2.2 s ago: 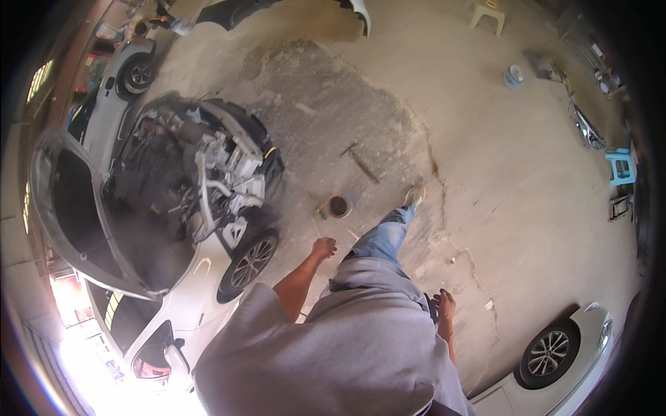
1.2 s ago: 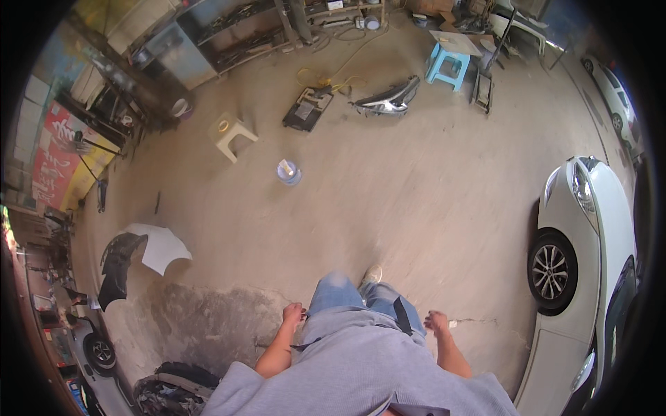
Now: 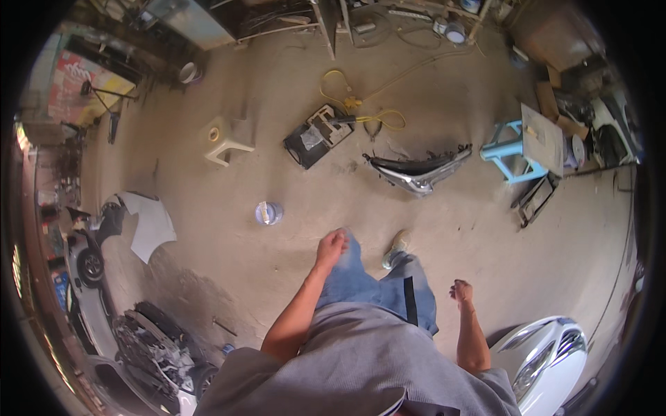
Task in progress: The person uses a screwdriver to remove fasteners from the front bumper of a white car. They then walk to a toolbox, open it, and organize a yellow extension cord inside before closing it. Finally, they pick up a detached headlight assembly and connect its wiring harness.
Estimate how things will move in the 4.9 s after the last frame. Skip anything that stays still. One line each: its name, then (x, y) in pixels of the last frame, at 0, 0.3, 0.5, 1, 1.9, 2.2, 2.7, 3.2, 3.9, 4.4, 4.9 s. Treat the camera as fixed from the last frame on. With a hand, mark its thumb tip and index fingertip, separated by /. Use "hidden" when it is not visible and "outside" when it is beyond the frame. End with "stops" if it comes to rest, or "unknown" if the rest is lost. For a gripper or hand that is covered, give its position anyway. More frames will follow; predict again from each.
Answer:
small clear plastic bag: (311, 137) (311, 137) (311, 137) (311, 137) (308, 142) (314, 148) (321, 149) (323, 149) (320, 148) (318, 145) (311, 158)
left hand: (343, 234)/(346, 232) (336, 230)/(338, 228) (314, 218)/(318, 218) (290, 189)/(294, 189) (299, 145)/(301, 133) (304, 144)/(306, 143) (313, 149)/(316, 143) (317, 146)/(317, 144) (313, 144)/(313, 142) (309, 144)/(309, 143) (304, 151)/(305, 151)
right hand: (456, 281)/(453, 280) (464, 240)/(461, 240) (436, 238)/(434, 239) (343, 165)/(343, 168) (313, 146)/(312, 144) (319, 149)/(319, 147) (324, 149)/(324, 147) (325, 148)/(326, 146) (321, 145)/(322, 143) (333, 131)/(332, 124) (348, 127)/(344, 119)

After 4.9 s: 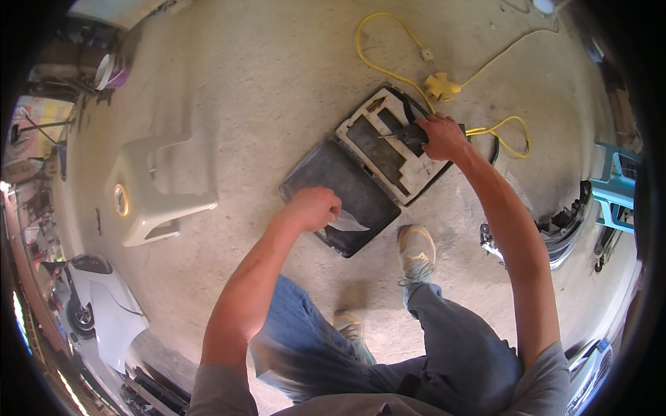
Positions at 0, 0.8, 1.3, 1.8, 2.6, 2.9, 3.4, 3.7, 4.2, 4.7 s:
small clear plastic bag: (347, 222) (348, 219) (346, 221) (348, 219) (347, 217) (350, 215) (350, 214) (351, 211) (354, 201) (351, 197)
black handheld plastic welding tool: (427, 132) (386, 157) (375, 151) (377, 148) (372, 143) (381, 150) stops
yellow power cord: (487, 130) (487, 130) (487, 130) (487, 130) (487, 130) (454, 111) (438, 99) (439, 95) (427, 112) (437, 109)
left hand: (333, 216)/(334, 213) (345, 201)/(339, 189) (338, 205)/(333, 195) (339, 203)/(335, 192) (339, 202)/(335, 192) (339, 201)/(336, 191) (339, 203)/(335, 193) (340, 200)/(338, 189) (345, 192)/(343, 181) (386, 122)/(387, 106)
right hand: (430, 143)/(419, 123) (397, 167)/(384, 173) (387, 161)/(375, 168) (391, 160)/(372, 161) (384, 162)/(386, 133) (462, 110)/(470, 108) (441, 99)/(441, 91) (444, 120)/(442, 115) (438, 179)/(433, 176) (448, 164)/(441, 154)

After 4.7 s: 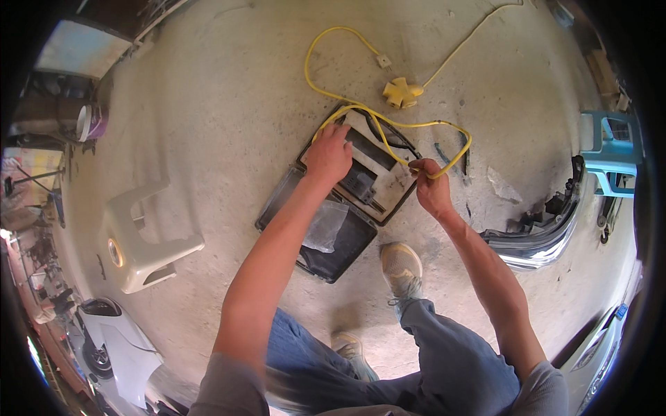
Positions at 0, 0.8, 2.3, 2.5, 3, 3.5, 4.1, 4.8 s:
yellow power cord: (393, 123) (398, 112) (397, 112) (399, 112) (389, 114) (370, 111) (374, 120) (380, 116)
left hand: (348, 143)/(346, 126) (341, 114)/(347, 104) (335, 111)/(337, 107) (337, 111)/(338, 105) (340, 108)/(333, 104) (341, 108)/(332, 108) (349, 118)/(357, 107) (357, 130)/(357, 114)
right hand: (421, 173)/(412, 165) (460, 162)/(453, 155) (439, 124)/(431, 106) (431, 121)/(431, 103) (418, 125)/(419, 115) (401, 134)/(384, 113) (392, 138)/(377, 125) (383, 134)/(381, 130)

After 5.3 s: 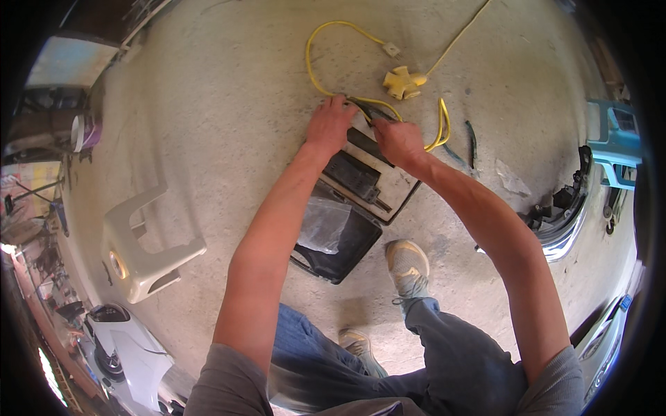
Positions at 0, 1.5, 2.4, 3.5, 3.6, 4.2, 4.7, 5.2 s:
yellow power cord: (382, 105) (419, 138) (432, 134) (425, 146) (423, 146) (429, 154) (430, 160) (430, 169)
left hand: (346, 125)/(354, 107) (388, 154)/(393, 141) (392, 159)/(396, 140) (412, 171)/(403, 146) (412, 171)/(402, 146) (412, 165)/(404, 146) (411, 160)/(401, 141) (416, 168)/(410, 152)
right hand: (381, 131)/(382, 131) (462, 123)/(467, 129) (492, 161)/(483, 152) (442, 173)/(433, 152) (441, 176)/(431, 154) (440, 174)/(437, 164) (431, 174)/(430, 161) (433, 182)/(433, 176)

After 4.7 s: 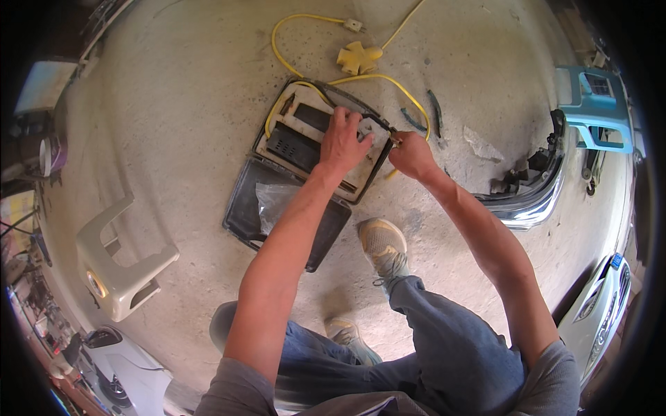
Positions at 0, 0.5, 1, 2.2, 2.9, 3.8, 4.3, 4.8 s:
yellow power cord: (392, 133) (394, 142) (391, 142) (381, 145) (358, 171) (311, 173) (292, 162) (286, 160)
left hand: (373, 135)/(360, 117) (378, 143)/(370, 127) (381, 176)/(379, 174) (357, 186)/(356, 190) (354, 193)/(351, 196) (354, 190)/(341, 198) stops
right hand: (395, 148)/(393, 135) (399, 156)/(398, 150) (390, 151)/(384, 159) (374, 185)/(369, 181) (372, 159)/(364, 155) (279, 148)/(267, 134) (280, 103)/(279, 92) (296, 93)/(297, 89)

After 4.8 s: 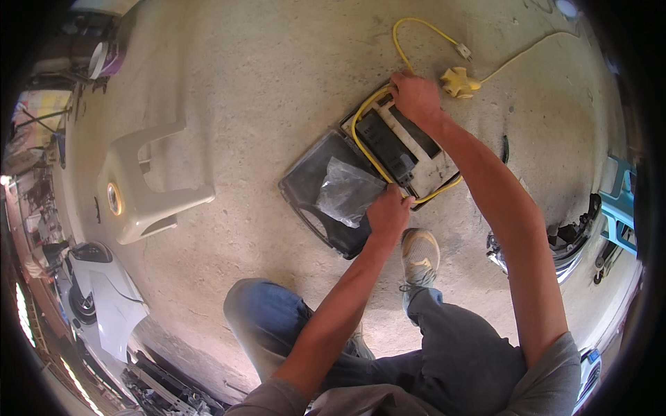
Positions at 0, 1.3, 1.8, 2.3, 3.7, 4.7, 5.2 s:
small clear plastic bag: (348, 192) (348, 192) (348, 192) (348, 192) (348, 192) (348, 192) (358, 204)
yellow power cord: (363, 146) (414, 74) (421, 71) (414, 82) (413, 160) (398, 154) (399, 141)
left hand: (411, 199)/(397, 197) (397, 114)/(377, 91) (400, 115)/(377, 91) (402, 115)/(379, 90) (387, 150)/(402, 139) (376, 158)/(356, 137) (349, 187)/(340, 174)
right hand: (394, 89)/(396, 85) (464, 55)/(463, 46) (499, 48)/(491, 42) (482, 78)/(454, 55) (453, 169)/(452, 159) (445, 167)/(451, 151) (446, 168)/(453, 149)

